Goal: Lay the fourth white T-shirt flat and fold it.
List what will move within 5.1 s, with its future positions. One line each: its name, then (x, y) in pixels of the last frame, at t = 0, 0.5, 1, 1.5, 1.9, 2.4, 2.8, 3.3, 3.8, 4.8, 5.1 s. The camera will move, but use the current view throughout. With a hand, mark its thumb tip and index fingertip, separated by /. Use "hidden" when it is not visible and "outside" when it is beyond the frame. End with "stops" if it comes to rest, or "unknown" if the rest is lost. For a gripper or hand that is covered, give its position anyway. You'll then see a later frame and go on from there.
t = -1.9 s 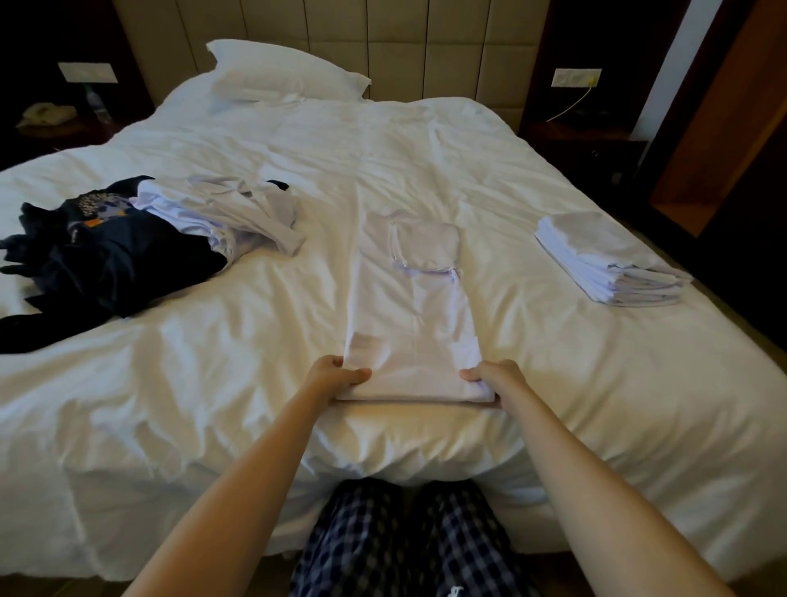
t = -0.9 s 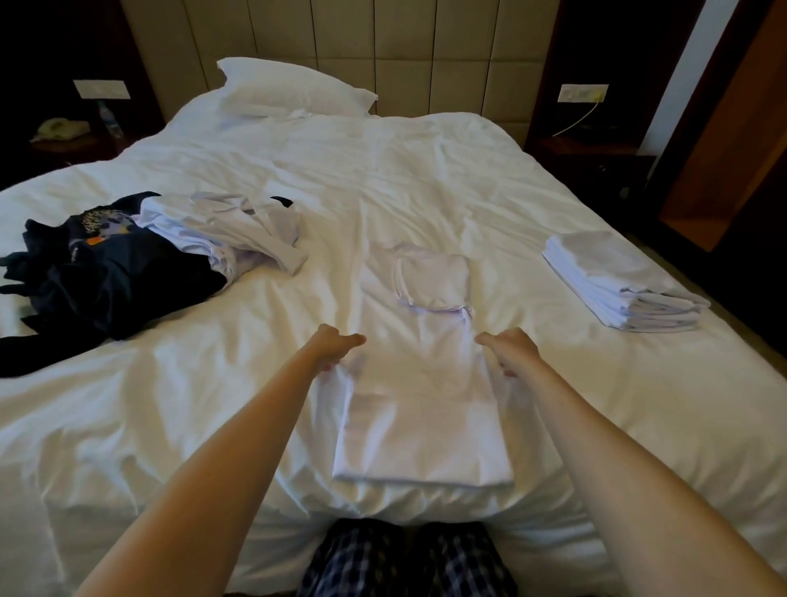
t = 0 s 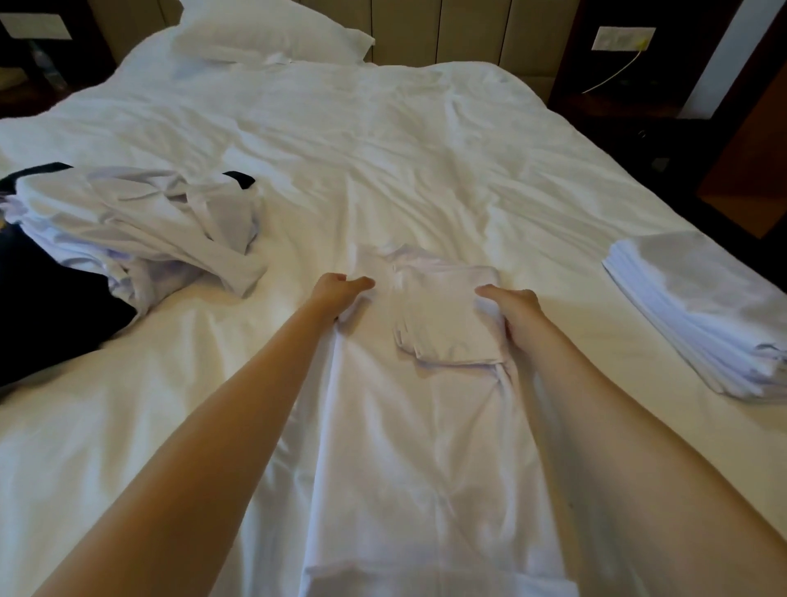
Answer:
plain-looking white T-shirt: (427, 437) (424, 424) (432, 433) (435, 500) (430, 501) (434, 511) (438, 517) (437, 511) (440, 446) (442, 548) (438, 546)
left hand: (373, 278)/(349, 285) (382, 264)/(375, 265) (370, 279)/(368, 263) (355, 434)/(368, 410) (378, 426)/(390, 402) (392, 438)/(411, 410) (418, 409)/(408, 359) (377, 379)/(347, 371) (383, 334)/(368, 319) (262, 557)/(339, 532) (425, 511)/(414, 437)
right hand: (472, 289)/(484, 300) (466, 284)/(473, 282) (485, 274)/(493, 271) (515, 416)/(491, 405) (456, 440)/(454, 413) (464, 464)/(445, 447) (445, 413)/(450, 362) (478, 413)/(497, 404) (492, 364)/(504, 344) (598, 515)/(549, 480) (456, 493)/(463, 426)

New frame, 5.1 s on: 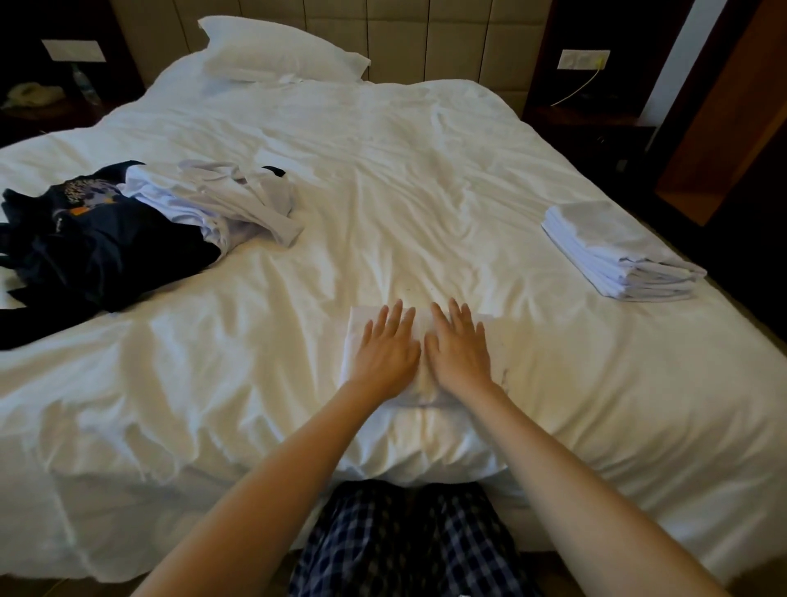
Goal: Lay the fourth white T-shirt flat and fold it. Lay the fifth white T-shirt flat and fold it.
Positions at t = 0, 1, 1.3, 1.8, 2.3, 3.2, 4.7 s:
plain-looking white T-shirt: (422, 357) (424, 359) (422, 370) (447, 320) (512, 296) (616, 226) (608, 234)
left hand: (414, 335)/(408, 302) (375, 343)/(340, 325) (373, 368)/(368, 377) (357, 316)/(379, 318) (488, 294)/(495, 284) (596, 213)/(593, 186) (602, 223)/(586, 204)
right hand: (432, 327)/(436, 298) (465, 353)/(481, 356) (471, 356)/(468, 367) (505, 315)/(491, 308) (558, 293)/(551, 279) (653, 232)/(661, 235) (639, 226)/(646, 211)

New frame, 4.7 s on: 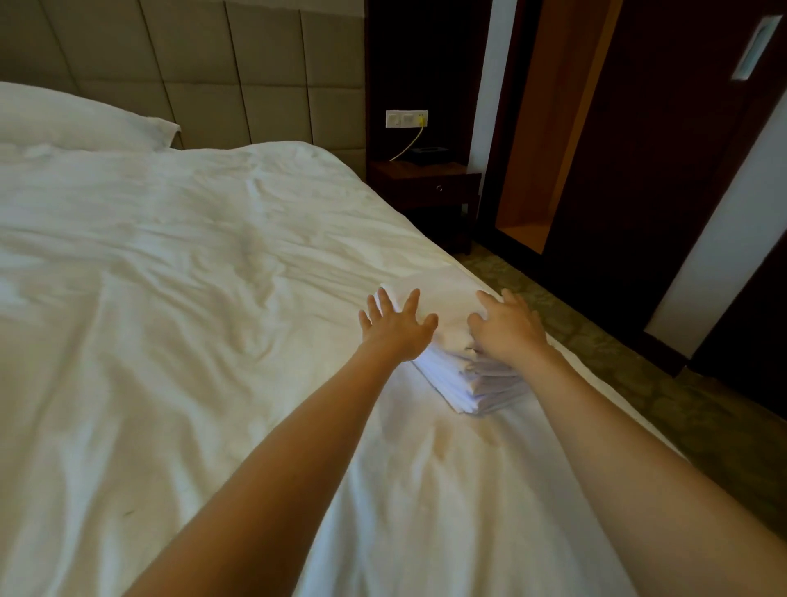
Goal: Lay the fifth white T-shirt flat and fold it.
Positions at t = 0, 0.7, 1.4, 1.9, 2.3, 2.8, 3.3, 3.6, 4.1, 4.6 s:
left hand: (432, 312)/(411, 286) (198, 308)/(173, 266) outside outside outside outside outside outside outside outside
right hand: (475, 311)/(479, 286) (235, 329)/(242, 284) outside outside outside (37, 391)/(69, 399) (147, 561)/(211, 500) outside/(280, 529) outside/(315, 511) outside

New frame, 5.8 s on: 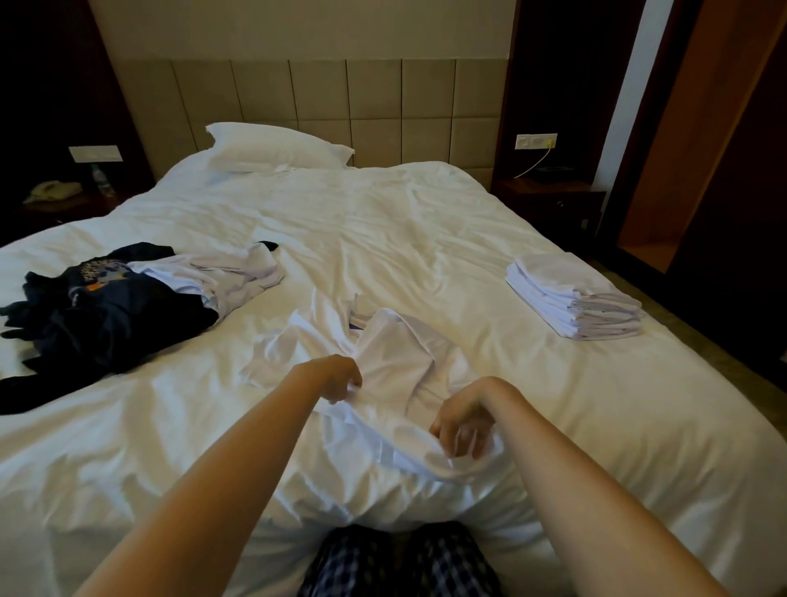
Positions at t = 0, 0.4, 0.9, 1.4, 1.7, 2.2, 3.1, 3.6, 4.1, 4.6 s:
white T-shirt with blue H! print: (387, 382) (377, 384) (374, 402) (379, 426) (370, 420) (375, 434) (334, 444) (348, 436) (350, 440) (345, 426)
left hand: (335, 390)/(357, 380) (326, 391)/(339, 393) (343, 363)/(333, 362) (346, 375)/(334, 371) (318, 362)/(318, 353) (349, 376)/(348, 382) (244, 378)/(243, 367) (274, 357)/(276, 353) (296, 352)/(282, 347) (302, 340)/(299, 344)
right hand: (449, 454)/(437, 450) (428, 398)/(451, 351) (422, 408)/(411, 412) (417, 348)/(402, 350) (372, 369)/(384, 365) (375, 366)/(369, 366) (319, 371)/(299, 354) (393, 355)/(398, 341) (364, 348)/(364, 357) (368, 331)/(375, 341)

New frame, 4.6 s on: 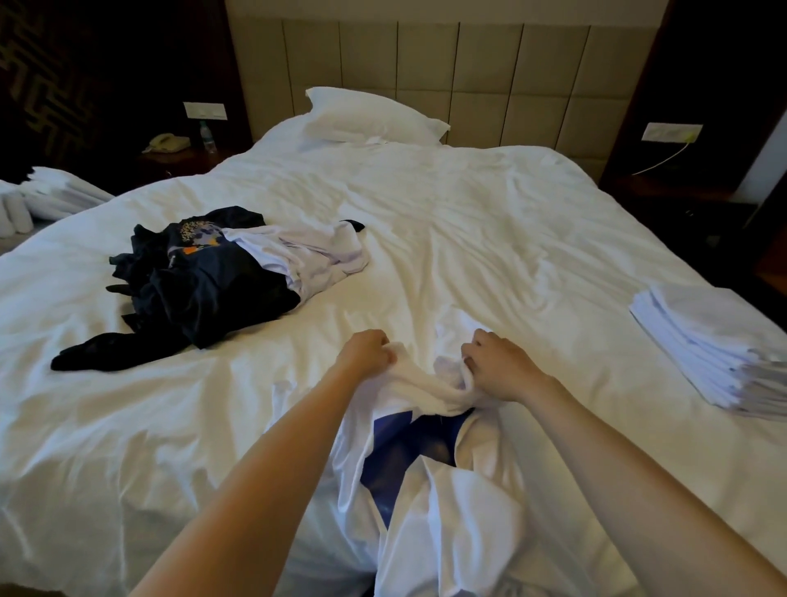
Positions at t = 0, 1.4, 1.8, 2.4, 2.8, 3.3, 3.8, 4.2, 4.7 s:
white T-shirt with blue H! print: (424, 462) (495, 449) (497, 474) (500, 478) (506, 469) (509, 466) (524, 433) (536, 442) (522, 457)
left hand: (388, 350)/(383, 353) (432, 298)/(409, 279) (439, 270)/(425, 274) (422, 295)/(422, 300) (436, 300)/(447, 305) (443, 272)/(450, 286) (444, 186)/(443, 199) (422, 191)/(448, 178) (400, 210)/(411, 211)
right hand: (466, 356)/(472, 368) (665, 282)/(659, 298) (653, 270)/(658, 288) (662, 246)/(669, 273) (672, 241)/(669, 266) (697, 241)/(680, 263) (720, 197)/(693, 207) (765, 160)/(741, 181) (737, 160)/(722, 172)

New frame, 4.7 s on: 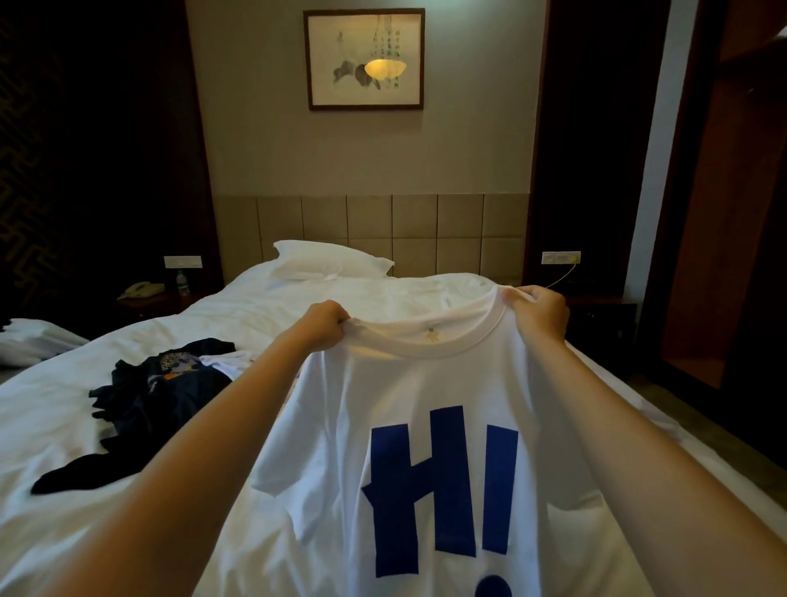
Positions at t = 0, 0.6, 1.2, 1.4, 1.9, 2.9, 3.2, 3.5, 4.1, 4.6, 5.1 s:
white T-shirt with blue H! print: (433, 486) (432, 483) (426, 501) (426, 511) (417, 488) (412, 463) (414, 469) (414, 469) (414, 469) (414, 469) (419, 458)
left hand: (337, 326)/(346, 326) (342, 325)/(351, 333) (359, 360)/(361, 364) (362, 374)/(362, 376) (367, 370)/(365, 372) (366, 362)/(360, 363) (371, 367)/(371, 358) (393, 394)/(386, 382) (383, 446)/(375, 426) (370, 492)/(354, 468) (363, 540)/(360, 542)
right hand: (506, 287)/(507, 292) (496, 310)/(498, 320) (470, 352)/(472, 358) (461, 369)/(463, 375) (451, 368)/(456, 372) (446, 363)/(454, 364) (438, 365)/(439, 356) (419, 396)/(425, 384) (432, 442)/(437, 427) (456, 495)/(460, 471) (442, 528)/(450, 527)

